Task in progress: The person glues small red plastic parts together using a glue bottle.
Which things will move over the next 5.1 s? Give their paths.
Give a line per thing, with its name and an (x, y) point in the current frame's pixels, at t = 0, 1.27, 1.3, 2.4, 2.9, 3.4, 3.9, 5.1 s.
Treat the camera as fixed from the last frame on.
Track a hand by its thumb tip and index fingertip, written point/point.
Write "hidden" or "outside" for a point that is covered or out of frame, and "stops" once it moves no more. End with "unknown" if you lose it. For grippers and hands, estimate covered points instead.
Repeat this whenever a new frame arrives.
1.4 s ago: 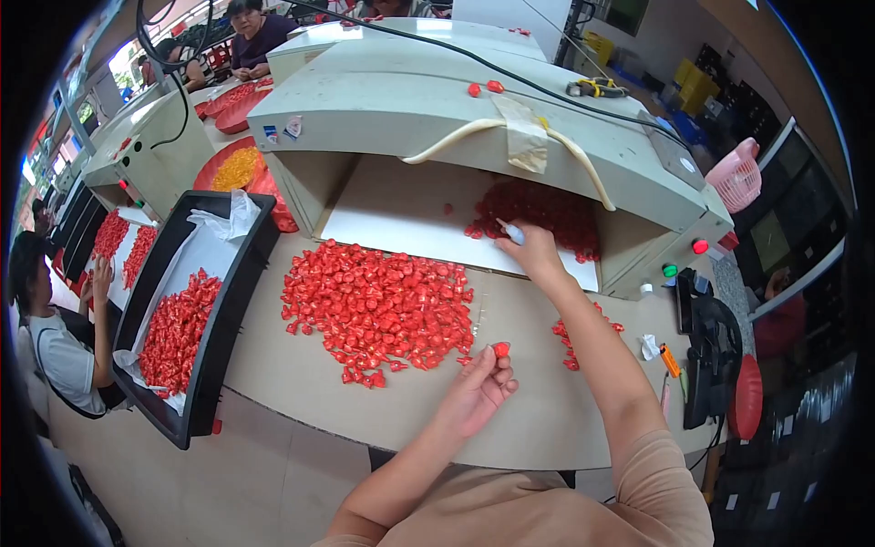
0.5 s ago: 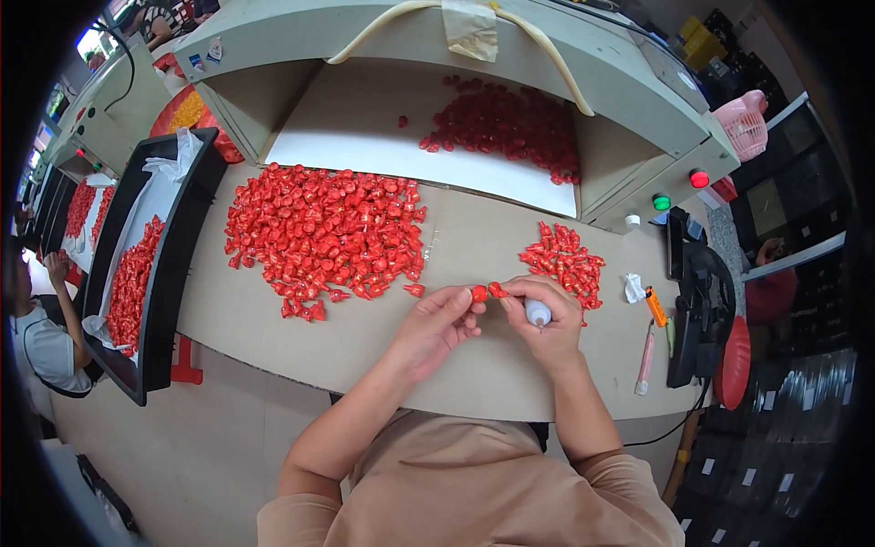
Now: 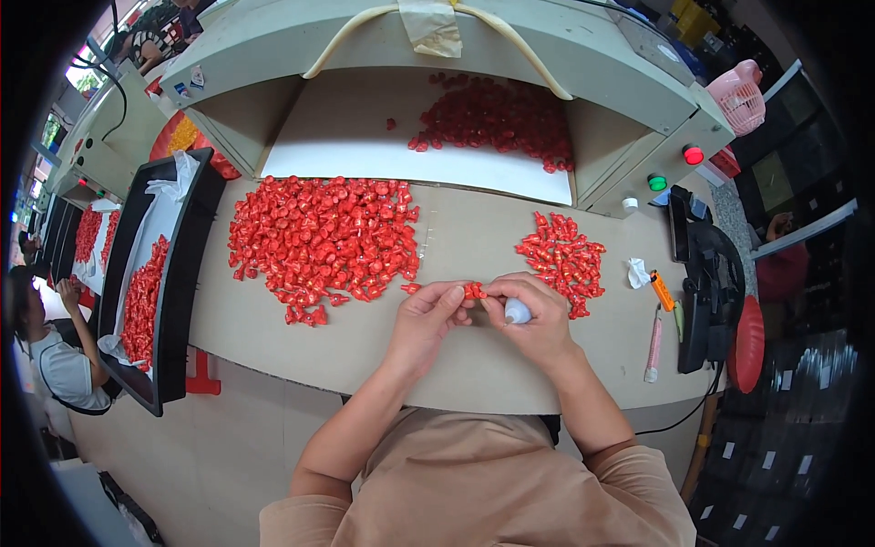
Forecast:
small white glue bottle: (517, 312) (521, 309) (521, 308) (526, 313) (526, 310) (534, 306) (534, 305) (524, 312)
red plastic cap part: (479, 291) (480, 297) (479, 296) (485, 301) (487, 300) (496, 295) (498, 296) (483, 299)
left hand: (455, 290)/(469, 286) (458, 293)/(467, 286) (457, 294)/(467, 286) (469, 303)/(476, 295) (474, 301)/(479, 297) (479, 295)/(485, 294) unknown
right hand: (491, 301)/(492, 289) (489, 304)/(490, 293) (489, 304)/(490, 292) (494, 308)/(492, 294) (500, 308)/(498, 295) (508, 304)/(506, 294) (511, 306)/(507, 293) (495, 308)/(491, 295)

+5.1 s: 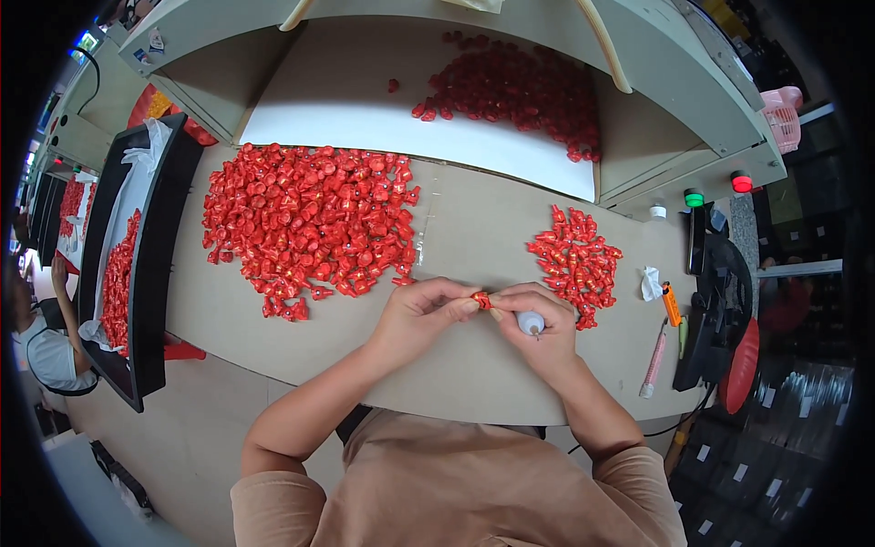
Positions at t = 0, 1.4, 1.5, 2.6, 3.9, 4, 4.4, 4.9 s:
small white glue bottle: (530, 323) (530, 323) (530, 321) (531, 307) (531, 293) (530, 296) (535, 289) (506, 292)
red plastic cone part: (479, 297) (478, 296) (478, 296) (471, 283) (474, 289) (476, 295) (482, 290) (449, 291)
left hand: (470, 304)/(477, 295) (469, 303)/(476, 296) (469, 302)/(476, 295) (468, 294)/(476, 274) (469, 298)/(479, 279) (469, 302)/(478, 285) (473, 296)/(482, 282) (447, 294)/(450, 277)
right hand: (497, 314)/(496, 301) (494, 312)/(494, 300) (494, 310)/(494, 298) (496, 302)/(499, 293) (497, 298)/(493, 282) (495, 301)/(492, 286) (497, 298)/(493, 283) (480, 306)/(477, 291)

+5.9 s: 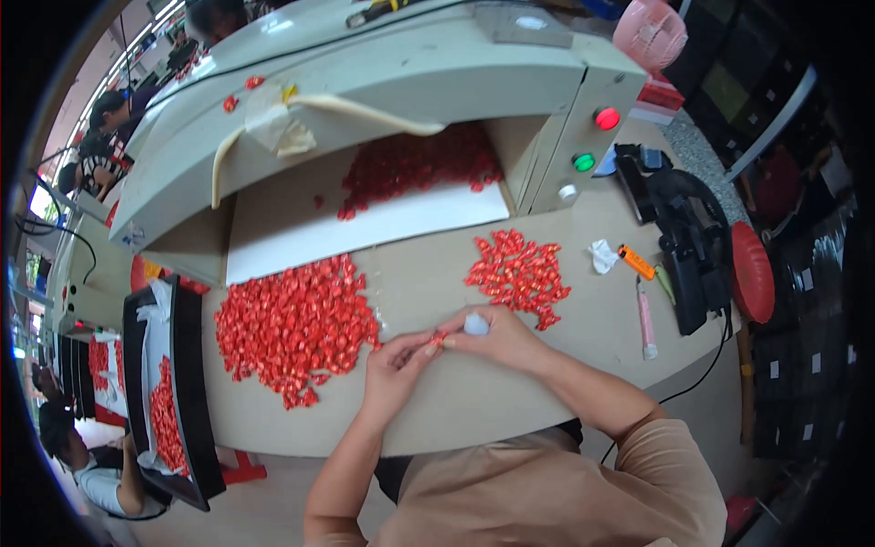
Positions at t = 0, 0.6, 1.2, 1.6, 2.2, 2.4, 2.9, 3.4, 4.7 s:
small white glue bottle: (476, 324) (476, 320) (476, 319) (472, 319) (446, 349) (467, 338) (466, 342) (477, 310) (481, 341)
red plastic cone part: (435, 339) (430, 340) (428, 338) (431, 341) (409, 382) (439, 372) (442, 375) (427, 356) (465, 317)
red plastic cap part: (442, 336) (438, 336) (437, 336) (439, 340) (431, 382) (450, 370) (448, 375) (437, 351) (470, 307)
left hand: (430, 350)/(432, 334) (431, 349)/(429, 329) (428, 346)/(430, 331) (428, 346)/(430, 334) (404, 380)/(400, 372) (439, 377)/(433, 368) (441, 384)/(439, 373) (426, 364)/(422, 352) (444, 313)/(439, 297)
right hand: (448, 342)/(443, 333) (450, 338)/(440, 326) (448, 337)/(439, 325) (450, 338)/(443, 335) (436, 379)/(427, 377) (456, 369)/(444, 370) (452, 373)/(448, 371) (456, 336)/(449, 336) (460, 344)/(462, 342)

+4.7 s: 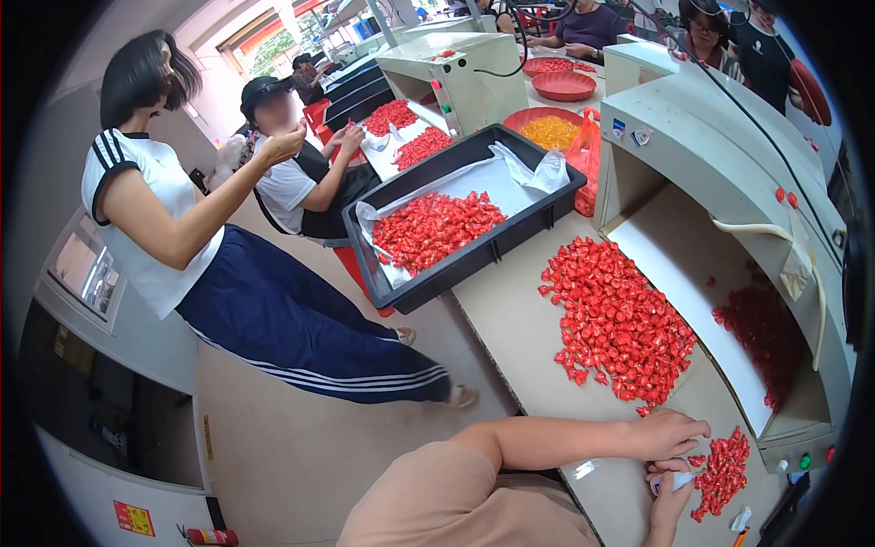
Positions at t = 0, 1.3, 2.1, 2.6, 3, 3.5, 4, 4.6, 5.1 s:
left hand: (691, 445)/(700, 434) (681, 458)/(684, 448) stops
right hand: (668, 469)/(663, 467) (652, 475)/(653, 473) stops

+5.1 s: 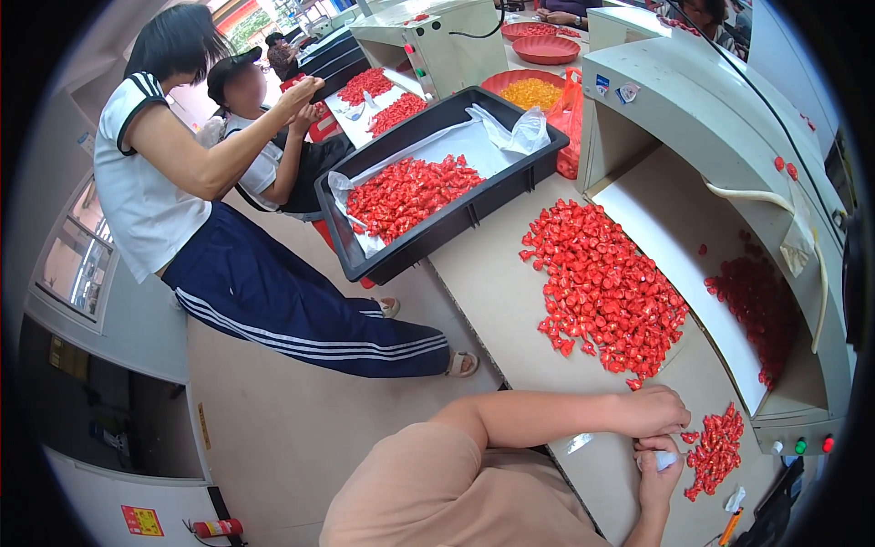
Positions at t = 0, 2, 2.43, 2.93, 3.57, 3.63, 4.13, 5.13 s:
small white glue bottle: (666, 459) (667, 462) (657, 454) (660, 449) (701, 454) (696, 443) (712, 460) (717, 459)
left hand: (673, 432)/(671, 425) (675, 431)/(670, 426) (679, 397)/(688, 389) (673, 339)/(675, 324) (689, 400)/(689, 401) (682, 392)/(683, 398) (676, 394)/(675, 409) (680, 399)/(682, 407)
right hand: (644, 451)/(644, 448) (643, 457)/(645, 452) (636, 449)/(638, 439) (639, 443)/(642, 435) (688, 437)/(696, 428) (682, 438)/(696, 426) (709, 462)/(712, 452) (730, 459)/(720, 452)

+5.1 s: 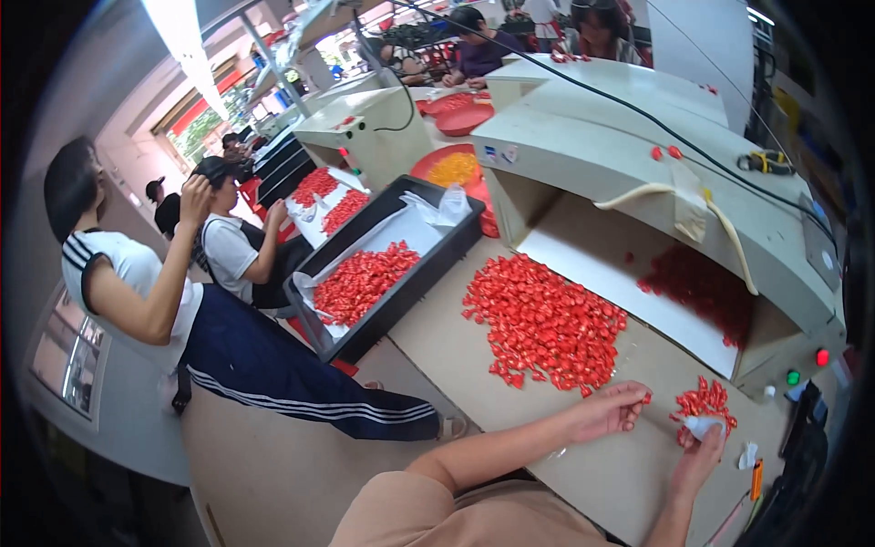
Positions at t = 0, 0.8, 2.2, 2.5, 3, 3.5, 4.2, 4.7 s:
small white glue bottle: (703, 427) (697, 424) (702, 415) (710, 427) (685, 436) (675, 438) stops
left hand: (639, 389)/(645, 395) (637, 394)/(639, 398) (641, 384)/(645, 395) (649, 393)/(654, 403) (636, 393)/(638, 408) stops
right hand: (717, 421)/(704, 419) (716, 422)/(699, 423) (719, 414)/(706, 411) (725, 425)/(713, 421) (679, 434)/(691, 429) (656, 440)/(681, 429) stops

